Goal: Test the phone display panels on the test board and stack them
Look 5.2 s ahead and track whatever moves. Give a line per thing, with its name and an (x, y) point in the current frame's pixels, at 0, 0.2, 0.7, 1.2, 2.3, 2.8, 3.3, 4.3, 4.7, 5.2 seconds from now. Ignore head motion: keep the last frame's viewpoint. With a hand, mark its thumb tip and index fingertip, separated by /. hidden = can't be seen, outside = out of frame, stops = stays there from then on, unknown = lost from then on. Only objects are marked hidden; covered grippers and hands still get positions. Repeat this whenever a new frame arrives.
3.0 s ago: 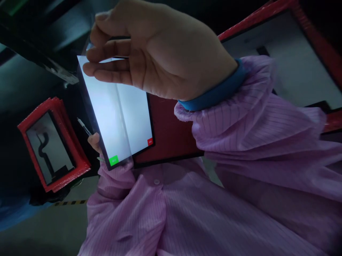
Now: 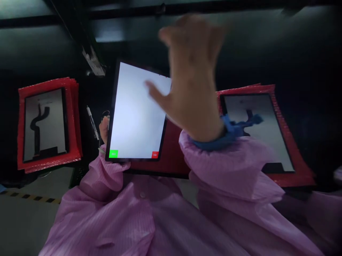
display panel with black flex cable: (139, 112) (136, 113) (134, 118) (149, 124) (162, 134) (180, 130) (167, 125) (161, 131) stops
right hand: (144, 91)/(153, 45) (122, 128)/(117, 89) (154, 81)/(139, 80) (152, 64)/(150, 73) (160, 66)/(163, 80) (198, 79)/(190, 65) (180, 84)/(170, 80) (139, 128)/(142, 130) (137, 128)/(141, 129) (136, 125)/(139, 129)

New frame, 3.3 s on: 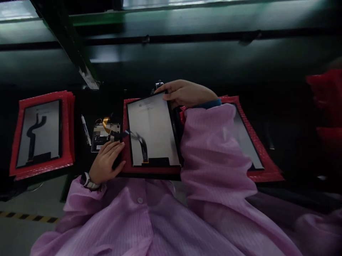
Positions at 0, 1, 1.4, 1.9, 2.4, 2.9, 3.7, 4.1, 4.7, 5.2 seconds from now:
display panel with black flex cable: (153, 132) (146, 135) (146, 135) (146, 135) (146, 135) (146, 135) (151, 123) (127, 128) (27, 134) (27, 134)
red bubble-wrap sleeve: (153, 137) (153, 137) (153, 137) (153, 137) (153, 137) (153, 137) (155, 120) (126, 127) (26, 137) (26, 137)
left hand: (124, 160)/(127, 144) (121, 133)/(120, 137) (120, 131)/(119, 136) (120, 130)/(120, 135) (121, 130)/(120, 134) (98, 118)/(76, 102) (135, 150)/(123, 135) (99, 148)/(96, 152) unknown
right hand: (161, 97)/(153, 94) (128, 134)/(131, 136) (127, 134)/(130, 135) (126, 132)/(129, 134) (123, 132)/(128, 136) (140, 104)/(138, 99) (148, 73)/(141, 76) (143, 77)/(136, 69) (127, 112)/(119, 105) (154, 91)/(159, 76)

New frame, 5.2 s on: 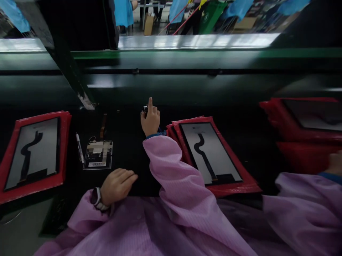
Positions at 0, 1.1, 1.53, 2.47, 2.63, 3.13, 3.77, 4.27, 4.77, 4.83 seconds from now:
display panel with black flex cable: (209, 152) (209, 152) (209, 152) (201, 160) (194, 161) (143, 157) (138, 149) (139, 148) stops
red bubble-wrap sleeve: (212, 156) (212, 156) (212, 156) (201, 164) (193, 165) (142, 163) (137, 156) (139, 153) stops
left hand: (130, 179)/(138, 178) (138, 176)/(147, 177) (152, 177)/(159, 177) (191, 177)/(184, 163) (179, 178)/(175, 161) (127, 175)/(128, 163) (120, 174)/(114, 157) (122, 177)/(123, 167) stops
right hand: (145, 112)/(148, 101) (139, 137)/(140, 125) (195, 177)/(197, 173) (172, 186)/(171, 187) (196, 190)/(193, 187) (162, 175)/(162, 160) (155, 164)/(156, 151) (157, 161)/(156, 153) (165, 136)/(165, 132) (166, 137)/(167, 134)

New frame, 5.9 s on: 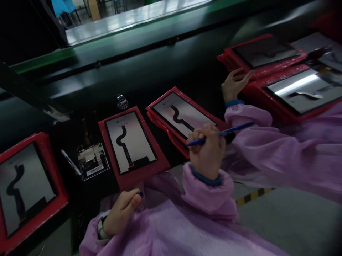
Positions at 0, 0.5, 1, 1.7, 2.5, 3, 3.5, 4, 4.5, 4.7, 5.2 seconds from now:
blue pen: (219, 134) (151, 155) (147, 156) (235, 136) (243, 120) (158, 159) (145, 174) (136, 160) (137, 109) (135, 112) (139, 120)
small blue pen cap: (141, 194) (126, 171) (128, 172) (127, 168) (126, 167) (132, 176) (132, 183) hidden hidden hidden hidden
orange test board ribbon cable: (86, 132) (86, 132) (86, 132) (86, 132) (86, 132) (86, 132) (86, 132) (86, 132) (86, 132) (86, 132) (74, 132)
left hand: (140, 192)/(139, 204) (126, 173)/(128, 173) (128, 174)/(130, 173) (128, 170)/(128, 171) (128, 169)/(127, 171) (132, 177)/(135, 173) (136, 187)/(136, 187) (125, 181)/(133, 179) (92, 134)/(86, 130) (90, 138)/(82, 129) (82, 129)/(77, 125)
right hand: (185, 129)/(186, 145) (135, 150)/(140, 153) (134, 154)/(144, 159) (200, 128)/(203, 130) (216, 116)/(221, 125) (144, 159)/(146, 168) (130, 174)/(130, 181) (110, 170)/(117, 177) (140, 114)/(138, 111) (136, 118)/(135, 108) (122, 149)/(120, 129)

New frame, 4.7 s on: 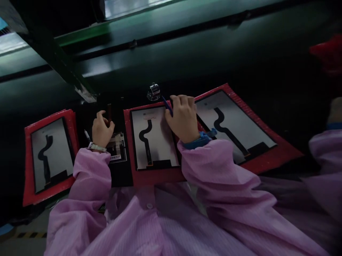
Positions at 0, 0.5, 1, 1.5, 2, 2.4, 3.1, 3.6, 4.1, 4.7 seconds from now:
blue pen: (167, 105) (169, 116) stops
orange test board ribbon cable: (110, 113) (99, 115) (112, 115) (121, 123) (132, 136) stops
left hand: (112, 123)/(106, 112) (107, 113)/(103, 108) (113, 117)/(118, 120) (120, 120)/(123, 127) (133, 134)/(132, 138) (133, 134)/(133, 139) (134, 134)/(133, 139) (137, 135)/(135, 138) (132, 132)/(135, 135) (132, 132)/(131, 139)
right hand: (166, 112)/(167, 100) (142, 142)/(144, 120) (144, 136)/(141, 115) (141, 132)/(138, 144) (139, 137)/(141, 142) (138, 137)/(141, 141) (137, 137)/(141, 141) (137, 138)/(140, 142) (138, 135)/(140, 140) (139, 135)/(142, 140)

